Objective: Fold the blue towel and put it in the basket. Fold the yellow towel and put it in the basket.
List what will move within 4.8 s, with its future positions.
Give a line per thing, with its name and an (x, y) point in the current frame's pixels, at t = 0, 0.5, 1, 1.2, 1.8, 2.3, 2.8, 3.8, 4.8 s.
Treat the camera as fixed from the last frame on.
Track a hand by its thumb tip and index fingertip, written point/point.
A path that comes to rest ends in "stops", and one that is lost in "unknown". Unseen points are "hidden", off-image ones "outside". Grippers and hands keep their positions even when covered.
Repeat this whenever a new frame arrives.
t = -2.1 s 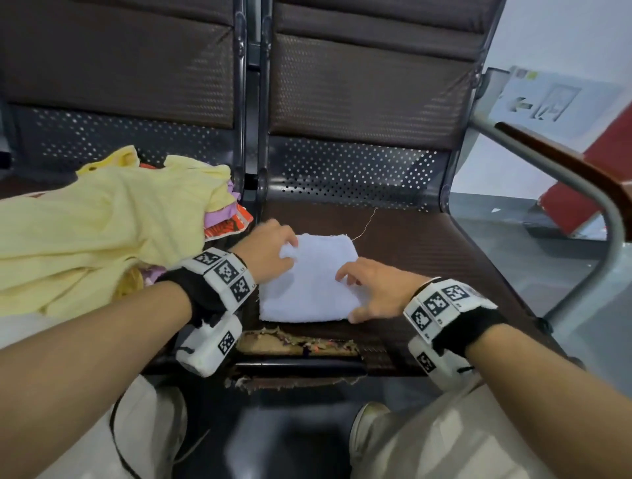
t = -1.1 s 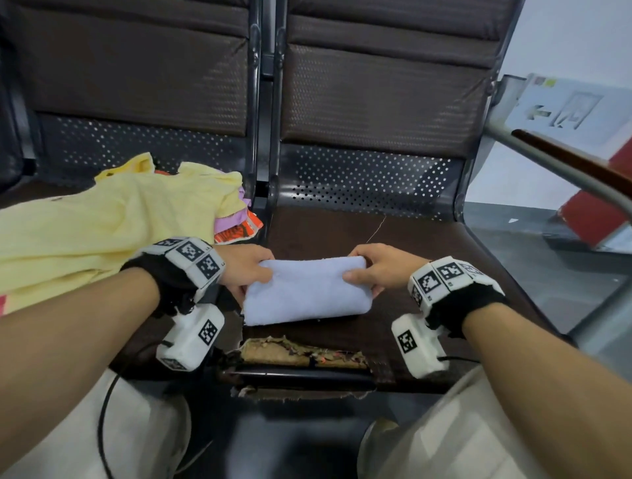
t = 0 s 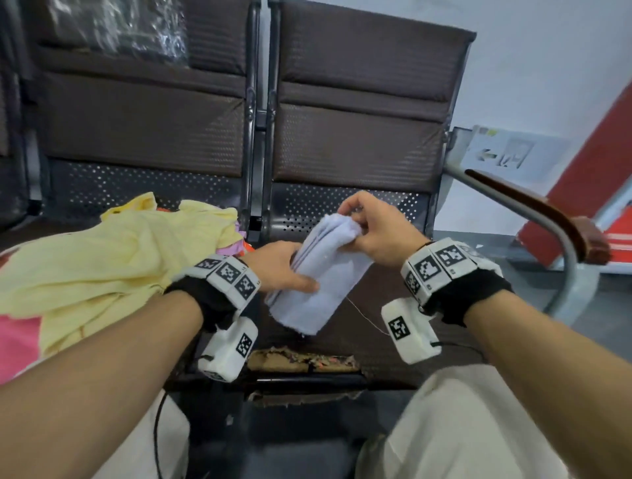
light blue towel: (322, 274) outside outside outside outside outside hidden hidden hidden
pale yellow towel: (104, 269) (104, 269) (104, 269) (104, 269) (104, 269) (104, 269) (104, 269) (164, 244) (304, 300)
left hand: (323, 289)/(319, 263) (450, 230)/(439, 232) (583, 476)/(563, 462) outside outside (530, 383)/(539, 390) (233, 243)/(232, 249) (124, 236)/(113, 252) (286, 240)/(279, 238)
right hand: (340, 243)/(343, 216) (582, 223)/(605, 199) outside outside outside (559, 422)/(541, 417) (286, 250)/(289, 251) (223, 208)/(222, 216) (331, 241)/(332, 233)

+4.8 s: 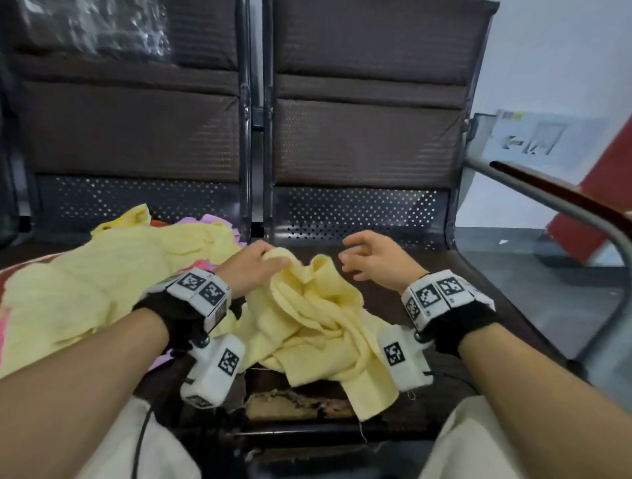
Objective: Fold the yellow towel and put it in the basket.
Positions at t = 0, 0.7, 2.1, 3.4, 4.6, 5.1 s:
pale yellow towel: (311, 326) (331, 338) (292, 308) (260, 289) (276, 325) (263, 322)
left hand: (287, 257)/(280, 255) (319, 325)/(326, 313) (287, 239)/(288, 237) (209, 198)/(225, 195) (142, 220)/(162, 205) (138, 225)/(162, 208)
right hand: (340, 257)/(341, 246) (369, 366)/(401, 365) (320, 252)/(341, 254) (299, 289)/(315, 289) (391, 291)/(394, 273) (372, 309)/(381, 303)

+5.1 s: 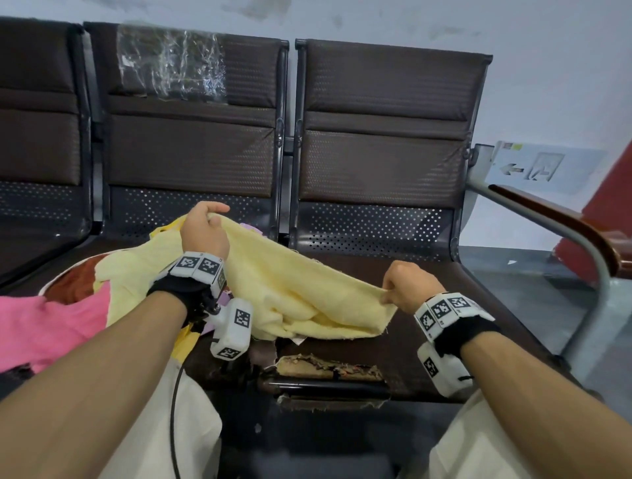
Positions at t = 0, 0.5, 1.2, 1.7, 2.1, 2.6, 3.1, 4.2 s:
pale yellow towel: (296, 291) (310, 293) (340, 236) (337, 293) (335, 305) (333, 313) (336, 315) (327, 282)
left hand: (208, 221)/(225, 210) (230, 248)/(242, 247) (190, 120)/(212, 112) (276, 204)/(272, 192) (311, 220)/(312, 215) (320, 236)/(326, 233) (326, 244)/(333, 237) (297, 210)/(287, 212)
right hand: (379, 297)/(386, 292) (412, 240)/(409, 242) (481, 116)/(485, 143) (408, 229)/(404, 223) (354, 243)/(343, 235) (325, 243)/(328, 245) (324, 242)/(334, 245) (364, 191)/(369, 203)

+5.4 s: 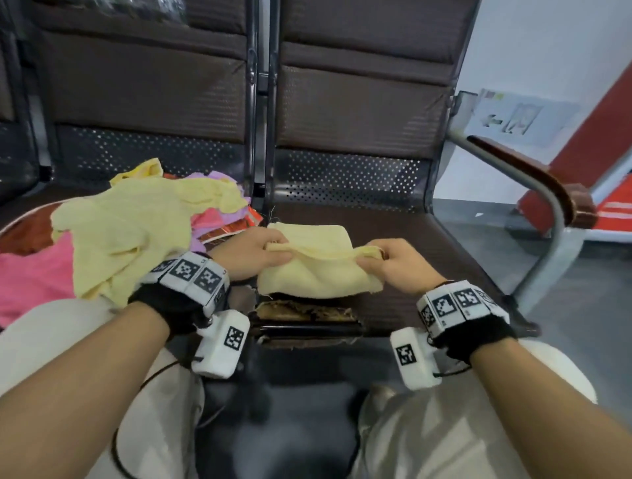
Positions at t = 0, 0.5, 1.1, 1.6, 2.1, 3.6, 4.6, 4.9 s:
pale yellow towel: (316, 262) (310, 240) (308, 250) (309, 249) (314, 275) (311, 266) outside outside
left hand: (292, 252)/(291, 254) (285, 203)/(282, 201) (274, 230)/(272, 217) (285, 285)/(294, 260) (283, 269)/(282, 273) (332, 288)/(309, 210) outside/(594, 351) outside/(551, 437)
right hand: (357, 258)/(363, 267) (341, 212)/(349, 225) (336, 243)/(332, 240) (344, 262)/(329, 257) (351, 305)/(343, 284) (324, 256)/(332, 212) outside outside

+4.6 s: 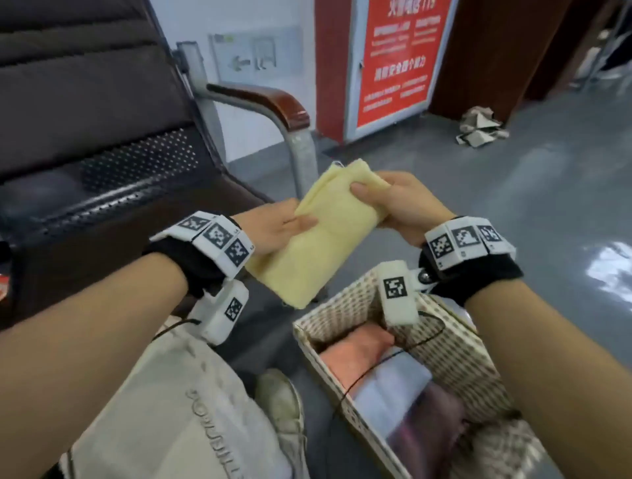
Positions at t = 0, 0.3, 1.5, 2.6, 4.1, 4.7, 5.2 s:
pale yellow towel: (321, 234) (386, 310) (435, 437) hidden hidden hidden hidden
pale yellow towel: hidden hidden hidden outside (1, 272) outside (39, 300)
left hand: (321, 216)/(312, 223) (364, 333)/(357, 297) (324, 297)/(330, 297) outside outside outside outside
right hand: (353, 189)/(348, 194) (403, 283)/(403, 284) (362, 301)/(364, 308) outside (44, 263)/(37, 246) outside (66, 283)/(81, 268)

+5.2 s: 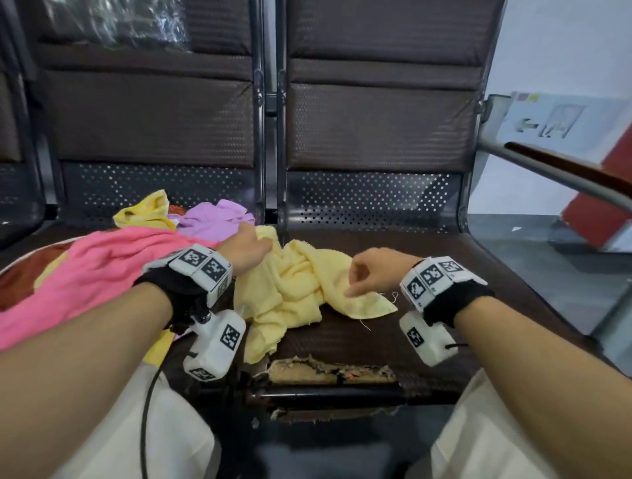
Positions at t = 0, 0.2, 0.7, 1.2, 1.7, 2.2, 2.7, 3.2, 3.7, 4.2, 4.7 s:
pale yellow towel: (296, 286) (295, 285) (297, 278) (287, 278) (316, 254) (331, 255) (330, 264) (322, 270) (306, 267) (300, 283) (300, 274)
left hand: (267, 241)/(252, 236) (267, 234)/(266, 241) (287, 239)/(287, 230) (298, 216)/(295, 229) (288, 212)/(290, 228) (286, 184)/(295, 191) (308, 206)/(316, 215) (318, 216)/(327, 220) (246, 201)/(261, 200) (188, 214)/(206, 222) (191, 198)/(197, 210)
right hand: (343, 296)/(353, 285) (370, 324)/(363, 302) (344, 238)/(343, 240) (299, 238)/(300, 249) (378, 178)/(373, 182) (356, 196)/(361, 192) (326, 208)/(331, 212) (315, 218)/(327, 223) (341, 284)/(351, 273) (402, 258)/(388, 249) (408, 227)/(395, 227)

